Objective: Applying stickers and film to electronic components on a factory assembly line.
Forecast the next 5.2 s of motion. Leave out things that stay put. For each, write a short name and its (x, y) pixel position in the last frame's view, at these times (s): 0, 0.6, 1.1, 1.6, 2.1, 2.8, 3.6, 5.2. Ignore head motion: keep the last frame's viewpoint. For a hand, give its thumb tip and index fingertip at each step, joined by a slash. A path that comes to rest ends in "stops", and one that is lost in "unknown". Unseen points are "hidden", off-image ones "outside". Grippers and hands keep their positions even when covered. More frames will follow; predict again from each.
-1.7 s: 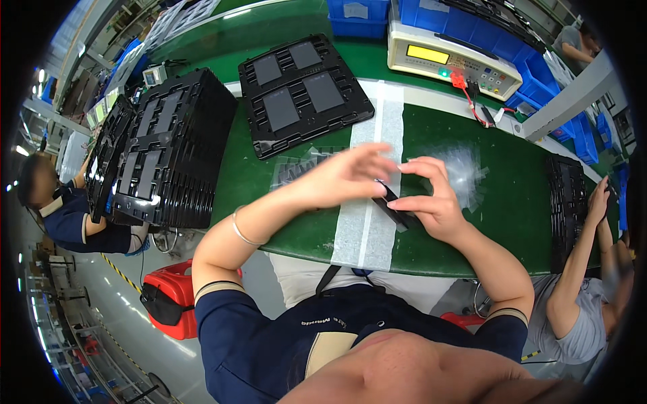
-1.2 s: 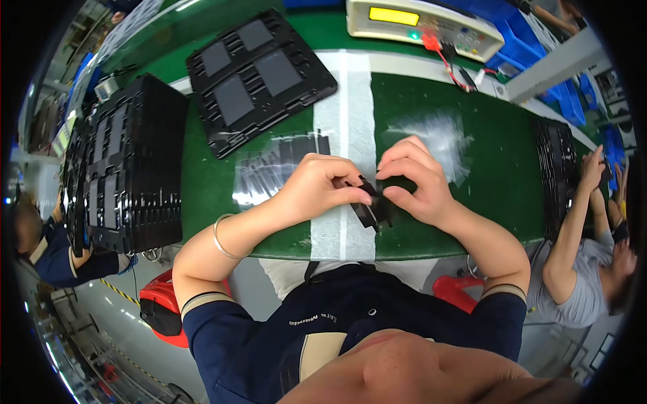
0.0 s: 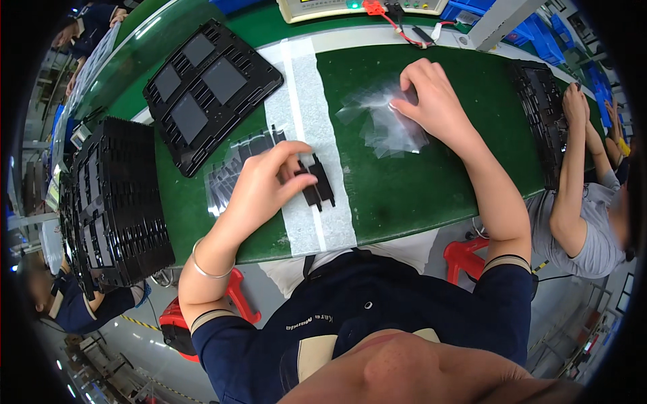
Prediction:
flat black battery: (198, 49) (198, 49) (223, 63) (283, 103) (310, 147) (335, 192) (327, 182) (332, 182)
left hand: (311, 184)/(308, 157) (213, 69)/(202, 60) (201, 50)/(197, 40) (278, 135)/(281, 125) (306, 160)/(308, 137) (324, 190)/(346, 204) (320, 181)/(331, 191) (329, 189)/(340, 191)
right hand: (399, 99)/(408, 90) (373, 135)/(381, 123) (371, 152)/(374, 142) (356, 95)/(328, 105) (331, 128)/(334, 129) (393, 163)/(306, 119) (343, 141)/(341, 147) (343, 143)/(336, 152)

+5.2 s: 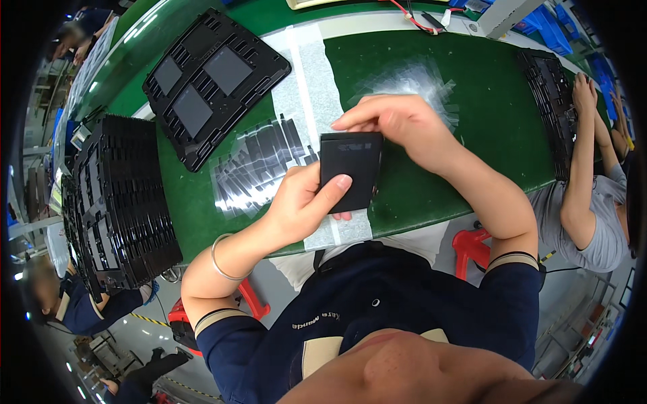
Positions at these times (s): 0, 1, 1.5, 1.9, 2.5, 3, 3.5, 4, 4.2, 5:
flat black battery: (350, 172) (330, 158) (350, 170) (354, 182) (360, 179) (357, 184) (346, 167) (349, 173) (358, 184) (325, 156)
left hand: (346, 179)/(356, 181) (326, 164)/(346, 164) (345, 172)/(352, 183) (353, 176)/(348, 200) (355, 177)/(356, 198) (354, 179)/(351, 203) (340, 167)/(356, 181) (343, 173)/(354, 186) (352, 183)/(353, 203) (316, 158)/(338, 151)
right hand: (361, 131)/(353, 140) (357, 154)/(343, 149) (371, 108)/(347, 129) (358, 146)/(360, 142) (358, 128)/(355, 138) (352, 150)/(356, 140) (365, 121)/(358, 132) (360, 131)/(353, 134) (353, 144)/(355, 151) (353, 154)/(343, 149)

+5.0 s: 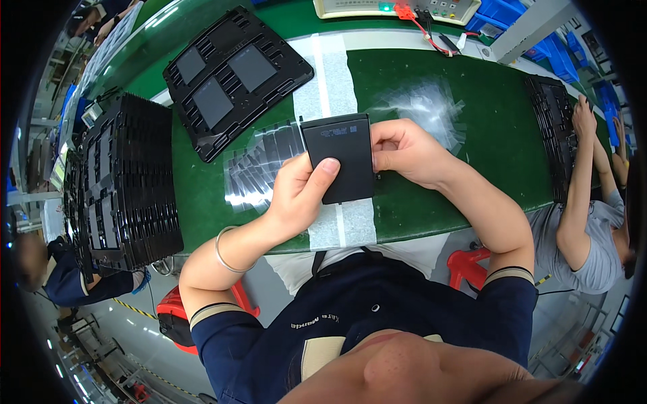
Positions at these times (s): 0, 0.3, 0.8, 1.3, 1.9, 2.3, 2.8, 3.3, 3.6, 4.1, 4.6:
flat black battery: (340, 160) (341, 161) (345, 182) (397, 169) (393, 179) stops
left hand: (332, 160)/(352, 156) (334, 163)/(352, 158) (349, 175)/(358, 157) (324, 220)/(337, 185) (327, 223)/(342, 192) (328, 220)/(341, 195) (327, 219)/(341, 196) (330, 216)/(341, 196) stops
right hand: (366, 160)/(357, 155) (373, 168)/(361, 159) (370, 223)/(336, 171) (416, 187)/(390, 156) (413, 198)/(394, 167) stops

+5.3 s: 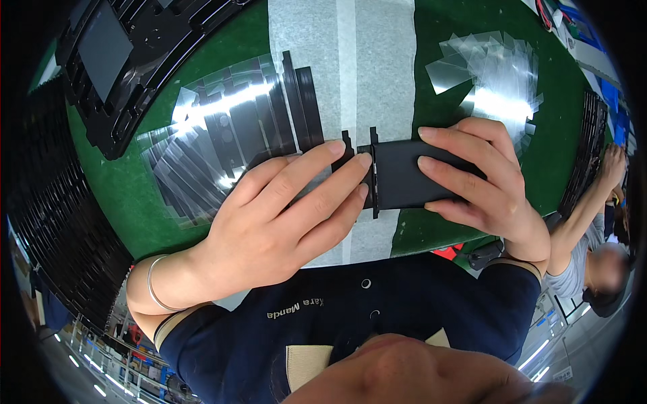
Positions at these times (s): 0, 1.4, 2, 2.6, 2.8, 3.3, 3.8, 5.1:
flat black battery: (423, 174) (413, 241) (376, 282) (383, 279) (404, 280) (409, 278) (407, 271) (410, 284)
black adhesive strip: (372, 173) (416, 200) (377, 250) (388, 249) (409, 254) (416, 252) (411, 252) (409, 273)
black adhesive strip on clear backing: (348, 155) (422, 178) (387, 247) (413, 177) stops
left hand: (320, 228)/(350, 191) (366, 285)/(332, 229) (371, 279)/(381, 256) (376, 279)/(389, 262) (382, 291)/(396, 277) (375, 285)/(386, 278) (373, 276)/(379, 270) (390, 263)/(386, 290)
right hand: (436, 209)/(430, 162) (417, 252)/(427, 227) (436, 259)/(440, 253) (413, 266)/(423, 251) (402, 274)/(411, 257) (409, 265)/(415, 252) (401, 264)/(413, 254) (390, 267)/(419, 276)

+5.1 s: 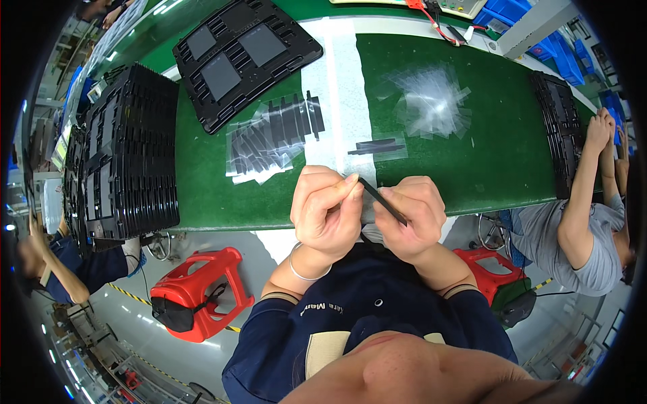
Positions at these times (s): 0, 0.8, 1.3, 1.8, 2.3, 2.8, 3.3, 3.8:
flat black battery: (382, 202) (391, 176) (366, 200) (374, 201) (358, 184) (364, 193) stops
black adhesive strip: (383, 200) (394, 164) (364, 186) (375, 200) (354, 178) (380, 157) (379, 173) (376, 169)
left hand: (361, 180)/(353, 178) (398, 213)/(362, 150) (366, 202)/(374, 192) (379, 205)/(386, 180) (361, 189)/(361, 171) (357, 202)/(373, 189) (358, 205)/(373, 196) (351, 202)/(368, 198)
right hand: (369, 201)/(385, 189) (385, 182)/(395, 173) (395, 188)/(398, 171) (391, 193)/(403, 182) (372, 208)/(386, 164) (387, 173)/(391, 177) (372, 187)/(370, 162) (378, 194)/(371, 162)

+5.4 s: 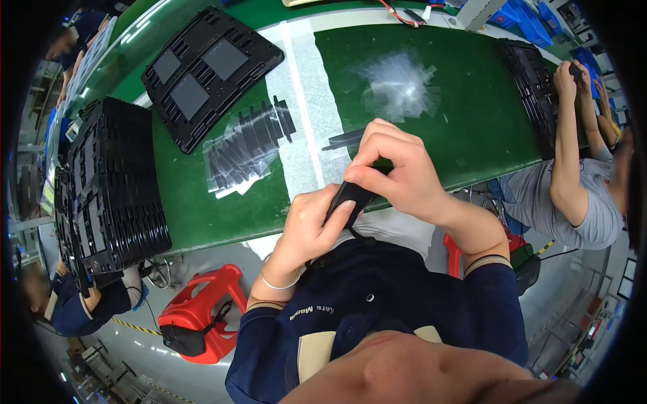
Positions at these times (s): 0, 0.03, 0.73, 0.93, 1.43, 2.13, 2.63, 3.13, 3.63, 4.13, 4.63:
flat black battery: (354, 198) (352, 197) (336, 187) (334, 186) (344, 188) (188, 48) (197, 36) (201, 33) stops
black adhesive strip on clear backing: (346, 139) (346, 139) (346, 139) (346, 139) (346, 139) (344, 142) (348, 141) (347, 142) (351, 208) (330, 130) (340, 131)
left hand: (347, 203)/(347, 199) (348, 202)/(349, 198) (324, 190)/(342, 180) (324, 189)/(342, 182) (332, 191)/(347, 183) (183, 58)/(176, 56) (201, 47)/(199, 42) (307, 94)/(313, 76) (338, 124)/(346, 113) (336, 126)/(344, 103) (345, 146)/(339, 131)
right hand: (352, 173)/(351, 167) (351, 172)/(350, 167) (355, 147)/(358, 164) (357, 152)/(364, 156) (349, 160)/(353, 161) (358, 137)/(359, 137) (359, 158)/(362, 156) (370, 217)/(336, 175) (373, 216)/(359, 215) (359, 155)/(364, 160) (355, 136)/(347, 107)

